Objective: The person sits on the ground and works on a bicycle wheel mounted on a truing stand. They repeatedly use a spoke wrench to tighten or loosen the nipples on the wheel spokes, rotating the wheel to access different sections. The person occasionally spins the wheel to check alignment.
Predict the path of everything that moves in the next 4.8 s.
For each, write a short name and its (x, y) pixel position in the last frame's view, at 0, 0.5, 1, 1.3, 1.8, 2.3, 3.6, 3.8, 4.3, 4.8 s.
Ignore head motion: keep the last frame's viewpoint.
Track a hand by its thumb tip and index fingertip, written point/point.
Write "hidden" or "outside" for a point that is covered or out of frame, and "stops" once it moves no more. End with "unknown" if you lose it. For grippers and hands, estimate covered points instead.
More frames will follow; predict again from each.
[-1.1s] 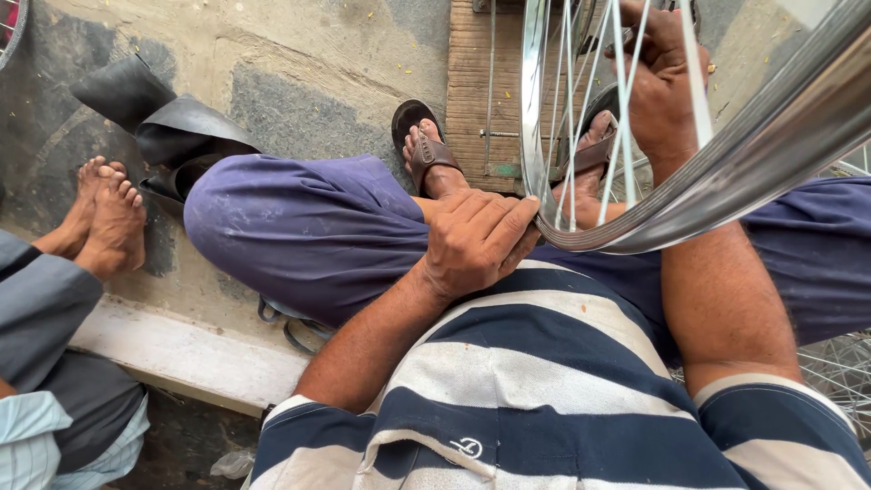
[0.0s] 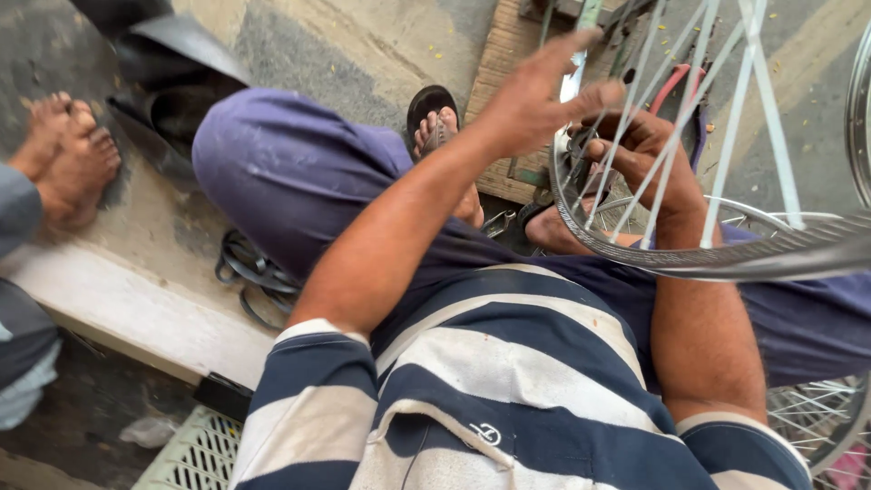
silver spoked bicycle wheel: (721, 136) (715, 127) (716, 135) (730, 140) (709, 136) (696, 133) (771, 146) (775, 148) (763, 142) (864, 139)
left hand: (620, 93)/(602, 25) (617, 104)/(608, 61) (615, 104)/(608, 61) (616, 107)/(608, 63) (618, 103)/(611, 62) (618, 101)/(613, 60) (605, 103)/(599, 70) (605, 105)/(599, 70) (601, 105)/(594, 72) (673, 182)/(668, 140)
right hand: (592, 144)/(586, 121) (578, 129)/(587, 105) (577, 135)/(585, 122) (578, 145)/(582, 126) (580, 138)/(589, 114) (575, 143)/(578, 103) (580, 136)/(593, 99) (581, 136)/(588, 105) (567, 134)/(589, 107) (603, 113)/(618, 100)

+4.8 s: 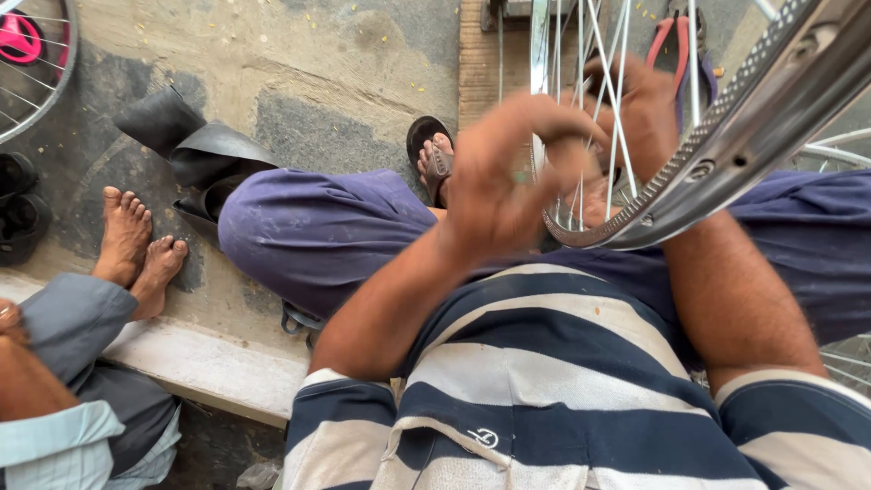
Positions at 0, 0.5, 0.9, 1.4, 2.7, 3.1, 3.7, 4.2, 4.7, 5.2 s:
silver spoked bicycle wheel: (674, 109) (660, 120) outside outside outside outside (578, 60) (518, 36) (506, 33) (514, 52)
left hand: (583, 169)/(581, 127) (525, 218)/(521, 187) (501, 141)/(492, 119) (484, 123)/(474, 107) (474, 91)/(467, 82) (475, 82)/(448, 67) (480, 64)/(484, 38) (474, 159)/(462, 129) (496, 149)/(484, 122) (428, 189)/(428, 177)
right hand: (567, 100)/(581, 83) (597, 84)/(622, 67) (579, 106)/(595, 98) (571, 92)/(563, 100) (563, 110)/(562, 103) (565, 128)/(577, 79) (528, 158)/(544, 85) (523, 152)/(541, 77) (515, 154)/(538, 79) (515, 154)/(531, 82)

